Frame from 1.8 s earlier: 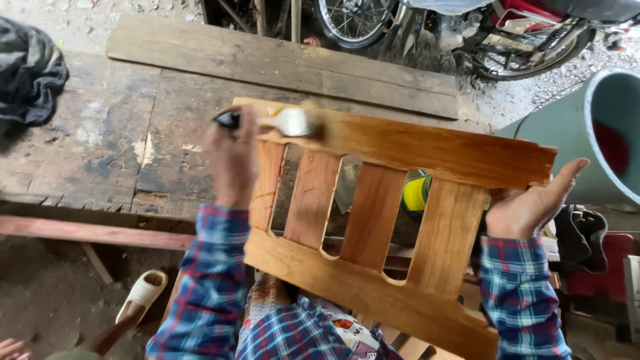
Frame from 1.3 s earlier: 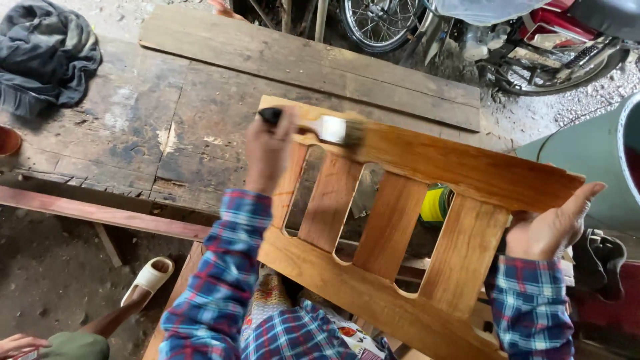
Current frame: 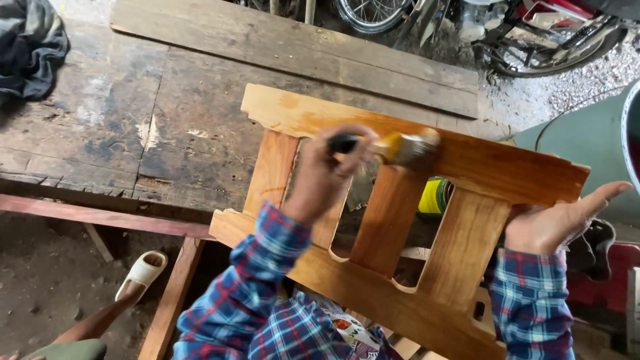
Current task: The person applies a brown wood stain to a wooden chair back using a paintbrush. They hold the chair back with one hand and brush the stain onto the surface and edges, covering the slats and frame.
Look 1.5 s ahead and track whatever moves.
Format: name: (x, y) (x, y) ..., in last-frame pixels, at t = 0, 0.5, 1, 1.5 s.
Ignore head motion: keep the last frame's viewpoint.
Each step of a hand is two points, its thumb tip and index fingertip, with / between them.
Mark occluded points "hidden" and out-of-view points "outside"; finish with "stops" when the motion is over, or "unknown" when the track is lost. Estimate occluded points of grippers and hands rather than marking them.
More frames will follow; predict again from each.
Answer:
paintbrush with yellow and black handle: (385, 148) (439, 166) (329, 132) (297, 111)
left hand: (372, 141)/(374, 143) (421, 168)/(426, 159) (316, 135)/(315, 129) (278, 107)/(276, 102)
right hand: (616, 189)/(612, 188) (624, 184)/(557, 181) (613, 195)/(569, 166) (602, 199)/(588, 177)

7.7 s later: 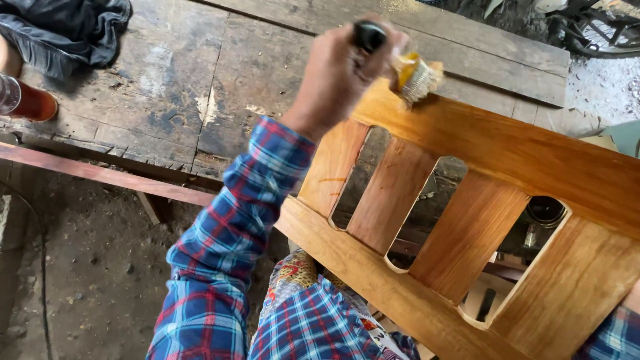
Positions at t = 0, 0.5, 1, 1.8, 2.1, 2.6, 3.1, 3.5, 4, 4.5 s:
slatted wooden chair back: hidden hidden (458, 234) (477, 244) (477, 246) (480, 253) (460, 245) (457, 240) (453, 245) (458, 243)
paintbrush with yellow and black handle: (400, 64) (277, 61) (472, 145) (465, 135) outside (345, 111) (534, 177) (282, 89) (357, 122) (374, 116)
left hand: (397, 48)/(395, 46) (267, 44)/(265, 49) (473, 154)/(473, 148) (454, 121)/(453, 124) outside (332, 95)/(327, 99) (513, 157)/(509, 157) (265, 82)/(267, 85) (349, 112)/(349, 116) (365, 114)/(367, 117)

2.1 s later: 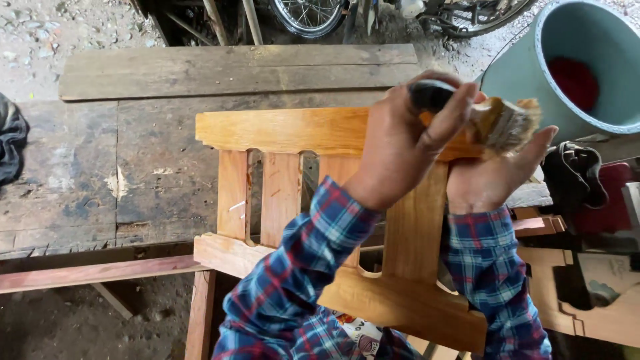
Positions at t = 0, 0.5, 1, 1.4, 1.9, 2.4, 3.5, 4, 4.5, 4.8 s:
slatted wooden chair back: (340, 210) (345, 215) (346, 217) (346, 214) (346, 220) (353, 217) (343, 214) stops
paintbrush with yellow and black handle: (475, 112) (214, 143) (343, 143) (167, 143) (228, 148) (235, 139) (244, 127) (357, 128) (232, 126) (411, 119)
left hand: (472, 95)/(468, 102) (194, 134)/(196, 139) (320, 133)/(326, 135) (148, 142)/(153, 144) (218, 143)/(219, 145) (227, 140)/(229, 141) (257, 120)/(253, 122) (343, 120)/(342, 117) (232, 120)/(235, 128) (414, 108)/(410, 109)
right hand: (553, 135)/(501, 102) (549, 136)/(479, 110) (515, 136)/(495, 125) (483, 127)/(475, 126) (483, 131)/(473, 128) (519, 147)/(500, 136) (514, 139)/(480, 114) (524, 142)/(483, 114) (517, 153)/(483, 125) (523, 148)/(482, 121)

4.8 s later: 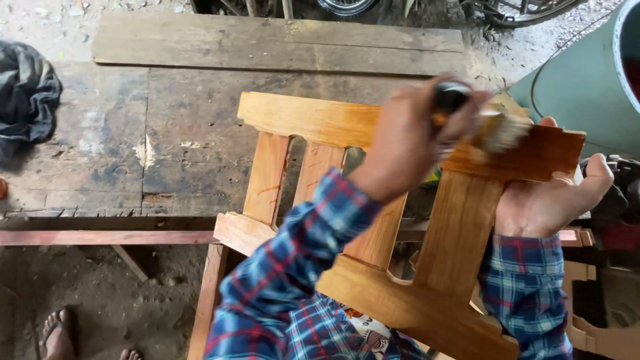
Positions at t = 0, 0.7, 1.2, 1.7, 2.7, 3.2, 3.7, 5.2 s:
slatted wooden chair back: (378, 212) (375, 203) (376, 201) (379, 202) (380, 198) (380, 200) (383, 202) (386, 199)
paintbrush with yellow and black handle: (478, 118) (223, 118) (261, 158) (333, 156) (328, 164) (330, 143) (347, 146) (360, 153)
left hand: (486, 106)/(477, 106) (202, 104)/(211, 112) (237, 155)/(242, 154) (334, 154)/(331, 155) (319, 165)/(318, 164) (329, 151)/(329, 153) (344, 135)/(341, 140) (373, 137)/(358, 168)
right hand: (598, 161)/(549, 126) (551, 126)/(536, 118) (563, 125)/(534, 108) (565, 126)/(540, 110) (566, 126)/(538, 108) (565, 131)/(535, 113) (565, 132)/(532, 116) (564, 130)/(541, 122)

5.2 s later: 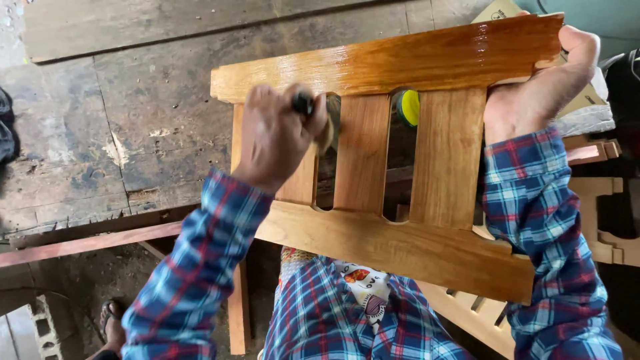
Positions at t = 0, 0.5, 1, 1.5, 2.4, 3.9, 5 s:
slatted wooden chair back: (365, 158) (364, 158) (364, 160) (364, 160) (367, 159) (365, 157) (331, 161)
paintbrush with yellow and black handle: (316, 116) (317, 176) (309, 175) (251, 125) (272, 106) (250, 130) (210, 142)
left hand: (326, 93)/(318, 133) (328, 157)/(315, 172) (324, 164)/(310, 176) (255, 105)/(248, 114) (279, 90)/(269, 97) (244, 137)/(244, 136) (213, 153)/(211, 150)
right hand: (565, 36)/(536, 30) (560, 37)/(527, 24) (558, 39)/(531, 30) (558, 36)/(535, 30) (563, 39)/(528, 26) (554, 37)/(537, 28) (492, 81)/(491, 67)

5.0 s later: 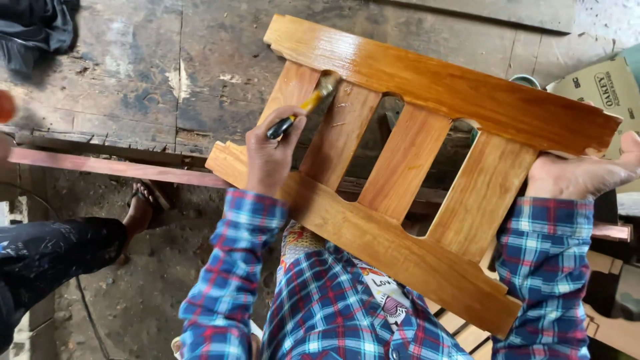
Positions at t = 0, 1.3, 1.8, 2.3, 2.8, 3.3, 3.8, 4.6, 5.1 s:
slatted wooden chair back: (400, 164) (390, 177) (391, 178) (387, 178) (386, 180) (387, 180) (385, 178) (384, 177) (379, 172)
paintbrush with yellow and black handle: (304, 107) (430, 183) (437, 185) (437, 191) (431, 193) (435, 209) (442, 191) (301, 126) (193, 179)
left hand: (302, 120)/(302, 116) (427, 196)/(427, 190) (434, 202)/(435, 196) (432, 211)/(437, 208) (426, 210)/(428, 205) (432, 231)/(434, 224) (438, 212)/(443, 209) (261, 142)/(273, 139) (173, 198)/(180, 192)
right hand: (632, 144)/(614, 127) (601, 176)/(585, 151) (593, 178)/(577, 157) (593, 184)/(572, 158) (588, 186)/(568, 163) (585, 187)/(565, 162) (582, 184)/(564, 161) (593, 177)/(570, 160) (581, 170)/(557, 137)

